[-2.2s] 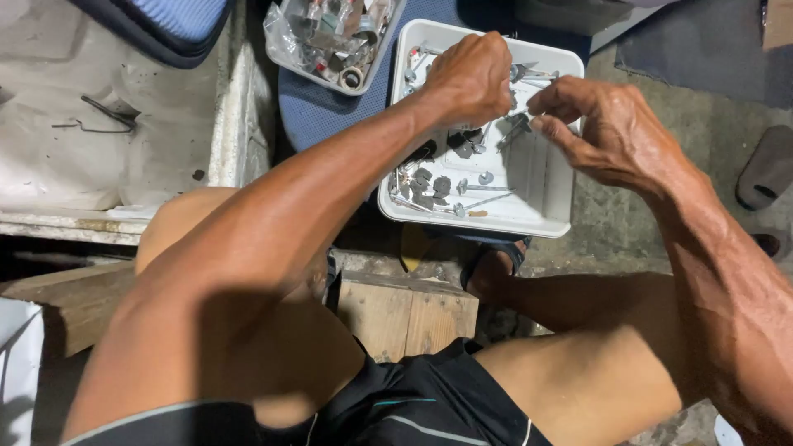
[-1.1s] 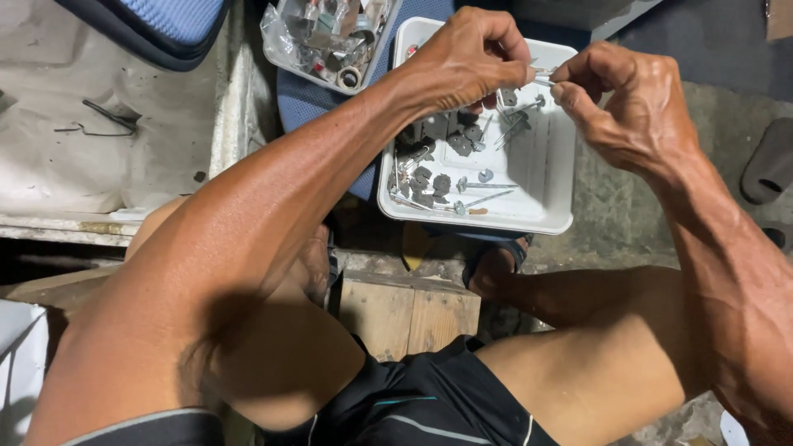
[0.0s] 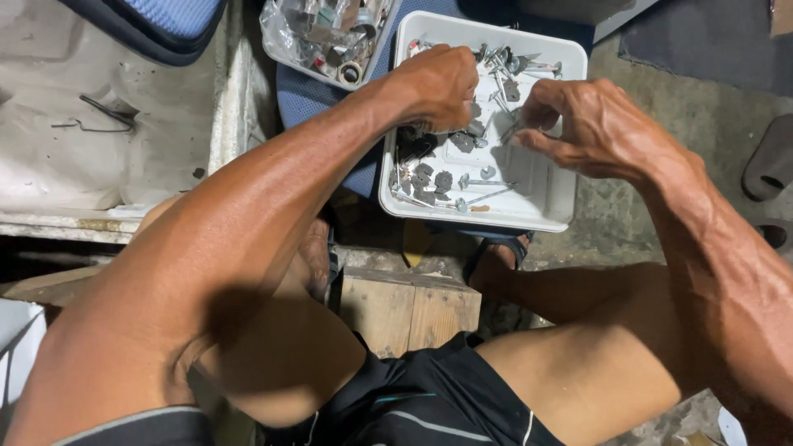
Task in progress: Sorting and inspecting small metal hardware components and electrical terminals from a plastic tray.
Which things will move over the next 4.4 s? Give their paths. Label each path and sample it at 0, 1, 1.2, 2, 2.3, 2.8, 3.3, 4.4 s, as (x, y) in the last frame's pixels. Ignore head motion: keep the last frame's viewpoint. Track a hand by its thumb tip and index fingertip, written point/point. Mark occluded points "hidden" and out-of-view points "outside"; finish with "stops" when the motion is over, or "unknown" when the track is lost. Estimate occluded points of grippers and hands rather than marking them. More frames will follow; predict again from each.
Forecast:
silver roofing nail: hidden (533, 106) (534, 87) hidden hidden hidden hidden hidden
silver roofing nail: hidden hidden hidden (519, 98) (538, 77) hidden hidden hidden
left hand: (447, 110)/(454, 110) (521, 98)/(521, 105) (525, 85)/(515, 79) (502, 89)/(494, 90) (465, 72)/(454, 75) (452, 66)/(451, 71) (557, 91)/(537, 85) (463, 84)/(469, 79)
right hand: (523, 138)/(534, 124) (541, 103)/(551, 115) (543, 94)/(543, 88) (533, 98)/(539, 94) (537, 81)/(536, 63) (535, 95)/(529, 81) (534, 90)/(548, 80) (533, 115)/(536, 102)

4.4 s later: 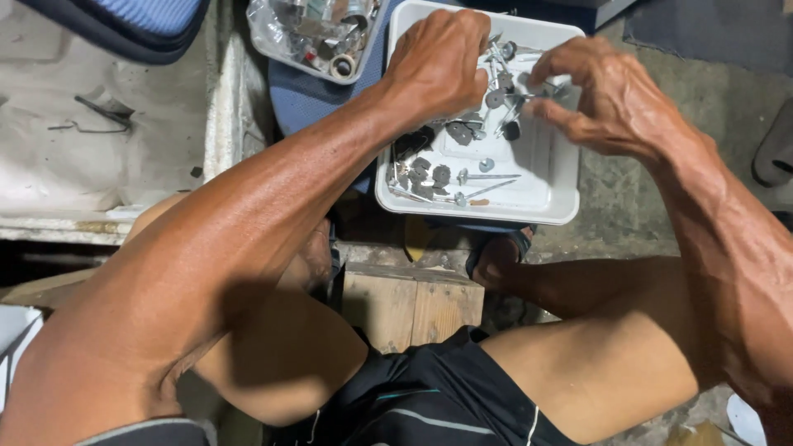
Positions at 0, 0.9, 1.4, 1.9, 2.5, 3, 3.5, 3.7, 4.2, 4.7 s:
silver roofing nail: hidden (532, 40) (543, 83) (574, 73) hidden hidden hidden hidden hidden hidden
silver roofing nail: hidden hidden hidden hidden hidden (528, 37) (562, 47) (572, 54) (547, 91) hidden
left hand: (460, 73)/(465, 68) (530, 53)/(530, 45) (559, 92)/(527, 89) (590, 73)/(569, 94) (493, 34)/(481, 13) (523, 32)/(516, 36) (562, 37)/(552, 44) (550, 48)/(549, 55) (479, 30)/(467, 33) (551, 46)/(537, 55)
right hand: (532, 104)/(536, 90) (544, 47)/(558, 33) (549, 78)/(556, 87) (570, 76)/(583, 67) (498, 83)/(502, 65) (547, 51)/(544, 49) (581, 44)/(573, 57) (557, 63)/(570, 33) (536, 99)/(546, 85) (558, 72)/(545, 36)

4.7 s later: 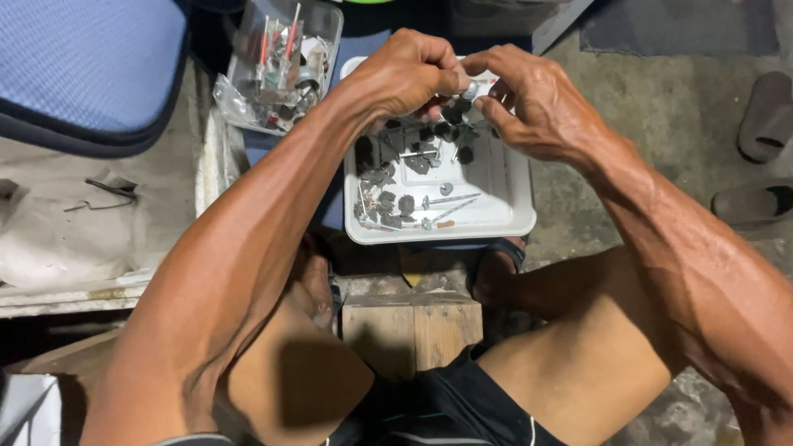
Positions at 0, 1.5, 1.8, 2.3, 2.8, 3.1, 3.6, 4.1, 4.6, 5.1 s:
silver roofing nail: hidden hidden hidden hidden hidden (491, 92) (486, 97) (480, 102) (507, 115) (485, 122)
left hand: (471, 79)/(458, 90) (450, 103)/(430, 109) (425, 105)/(411, 100) (424, 160)/(408, 145) (389, 114)/(412, 130) (430, 119)/(437, 137) (413, 124)/(432, 146) (481, 152)/(464, 173) (462, 129)/(475, 120) (473, 114)/(468, 112)
right hand: (481, 100)/(463, 72) (468, 111)/(480, 114) (474, 115)/(480, 88) (486, 138)/(485, 145) (497, 126)/(491, 125) (517, 98)/(512, 94) (502, 120)/(493, 110) (495, 80)/(513, 93) (521, 127)/(522, 122) (505, 137)/(501, 132)

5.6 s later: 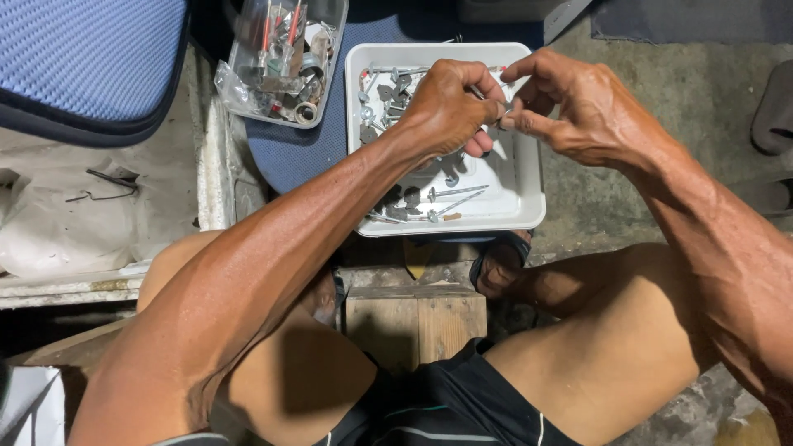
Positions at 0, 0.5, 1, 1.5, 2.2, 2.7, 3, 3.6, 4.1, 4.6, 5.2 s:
silver roofing nail: (502, 110) (510, 174) stops
dark rubber washer: (503, 110) (509, 182) (509, 182) (509, 182) (509, 182) (509, 182) (509, 182) (509, 182) (509, 182) (509, 182) hidden
silver roofing nail: hidden hidden hidden (482, 103) (493, 104) (485, 99) (494, 80) (469, 202) (469, 202) (469, 202) hidden
silver roofing nail: hidden hidden hidden hidden hidden hidden hidden hidden (480, 77) (477, 73) (500, 70)
left hand: (508, 106)/(501, 107) (457, 146)/(448, 172) (430, 108)/(440, 127) (483, 104)/(475, 109) (439, 81)/(448, 79) (475, 83)/(480, 86) (485, 71)/(489, 71) (437, 84)/(430, 92) (430, 111)/(421, 111) (364, 144)/(371, 165) (487, 56)/(477, 62)
right hand: (509, 122)/(505, 79) (519, 140)/(514, 128) (513, 134)/(510, 106) (483, 105)/(488, 118) (509, 103)/(504, 110) (504, 105)/(494, 105) (490, 95)/(491, 71) (527, 79)/(505, 73) (499, 77)/(489, 62) (480, 81)/(491, 80) (503, 59)/(508, 80)

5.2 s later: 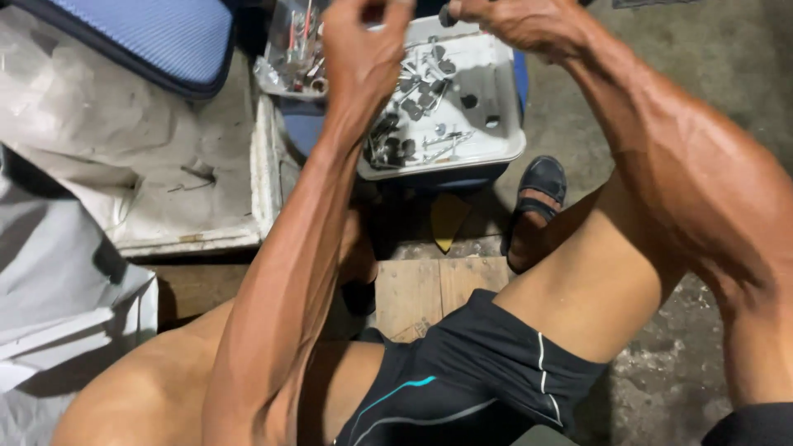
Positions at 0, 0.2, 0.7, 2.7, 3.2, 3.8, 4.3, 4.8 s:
silver roofing nail: (451, 12) (466, 3) outside hidden hidden hidden hidden hidden
left hand: outside (435, 5)/(435, 2) outside (560, 14)/(562, 38) (424, 41)/(423, 49) (394, 73)/(389, 74) (454, 81)/(453, 77) (480, 89)/(481, 83)
right hand: (450, 2)/(461, 21) (464, 6)/(472, 22) outside/(546, 1) (463, 208)/(471, 209) (474, 64)/(482, 48) (450, 70)/(458, 72) (501, 21)/(515, 32) (508, 52)/(498, 33)

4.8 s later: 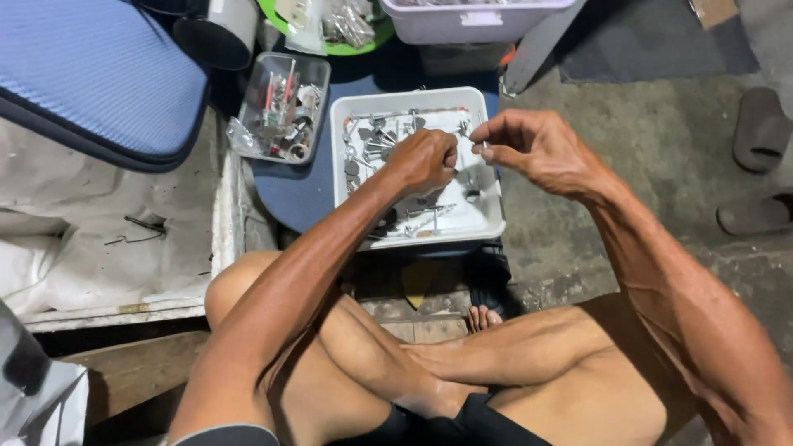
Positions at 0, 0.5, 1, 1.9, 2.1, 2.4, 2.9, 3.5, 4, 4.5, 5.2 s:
silver roofing nail: (480, 146) (471, 164) (462, 150) hidden hidden hidden hidden hidden hidden hidden hidden
dark rubber washer: hidden (445, 140) (437, 125) hidden hidden hidden hidden hidden hidden hidden hidden
silver roofing nail: hidden hidden hidden hidden hidden hidden (472, 139) (443, 140) (444, 136) (439, 168) hidden
left hand: (450, 170)/(451, 165) (444, 146)/(441, 135) (435, 134)/(432, 125) (427, 149)/(438, 143) (401, 127)/(412, 141) (421, 127)/(419, 139) (450, 133)/(457, 130) (429, 156)/(440, 148) (446, 147)/(444, 128) (384, 142)/(393, 139) (389, 171)/(396, 164)
right hand: (482, 154)/(472, 135) (482, 167)/(466, 151) (472, 150)/(457, 140) (464, 150)/(462, 122) (478, 194)/(472, 184) (469, 177)/(464, 173) (483, 133)/(475, 121) (446, 147)/(443, 129) (446, 140)/(450, 126) (445, 163)/(440, 154) (445, 160)/(437, 147)

